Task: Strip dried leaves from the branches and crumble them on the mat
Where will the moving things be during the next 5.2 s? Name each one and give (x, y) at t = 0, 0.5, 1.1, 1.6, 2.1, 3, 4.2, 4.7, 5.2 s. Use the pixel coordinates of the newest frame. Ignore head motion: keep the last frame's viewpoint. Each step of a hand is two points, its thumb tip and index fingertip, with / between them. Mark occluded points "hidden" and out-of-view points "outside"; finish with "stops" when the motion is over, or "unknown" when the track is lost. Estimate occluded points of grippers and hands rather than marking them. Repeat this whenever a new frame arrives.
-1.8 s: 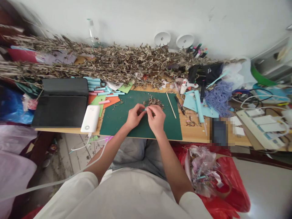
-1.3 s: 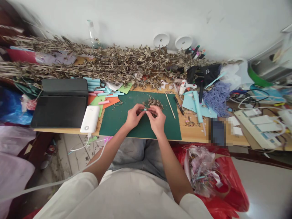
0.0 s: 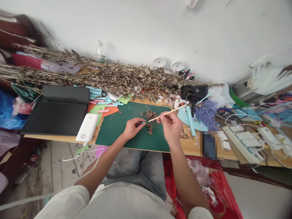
thin wooden stick: (168, 113) (161, 116) (153, 111) (153, 113) (154, 114) (153, 111) (151, 113) (154, 112) (151, 111)
right hand: (163, 115)/(162, 115) (155, 118)/(153, 118) (151, 117)/(149, 117) (151, 117)/(149, 117) (149, 117)/(148, 117) stops

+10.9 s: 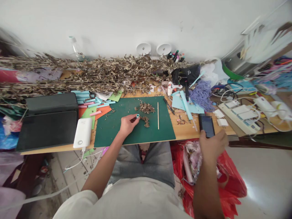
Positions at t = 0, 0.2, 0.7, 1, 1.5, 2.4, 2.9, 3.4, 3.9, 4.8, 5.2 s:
black smartphone: (207, 126) (206, 125) (209, 127) (212, 129) (210, 128) (206, 126) stops
right hand: (202, 130)/(222, 127) (201, 131)/(223, 130) (200, 134)/(220, 127) (202, 136)/(223, 129) (202, 135)/(221, 128) (140, 120)/(138, 118) (143, 114)/(139, 114) (141, 115)/(137, 115) (139, 115)/(136, 115) (159, 115)/(160, 118) (155, 117)/(157, 118)

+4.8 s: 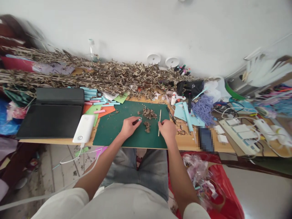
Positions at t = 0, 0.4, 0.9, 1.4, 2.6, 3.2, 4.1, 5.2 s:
thin wooden stick: (160, 122) (157, 123) (166, 109) (147, 113) (147, 108) (146, 106) stops
right hand: (160, 122)/(162, 126) (157, 123)/(159, 125) (159, 113)/(158, 112) (145, 115)/(143, 115) (143, 113)/(140, 114) (143, 112)/(140, 114) (143, 113)/(140, 114) (142, 112)/(138, 113)

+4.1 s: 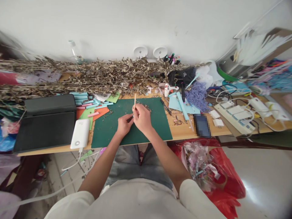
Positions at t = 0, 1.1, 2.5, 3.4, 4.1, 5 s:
thin wooden stick: (135, 103) (134, 103) (151, 120) stops
right hand: (136, 110)/(133, 111) (134, 109)/(131, 111) (144, 114)/(140, 114) (139, 116)/(136, 115) (138, 115)/(137, 116) (136, 116)/(133, 115)

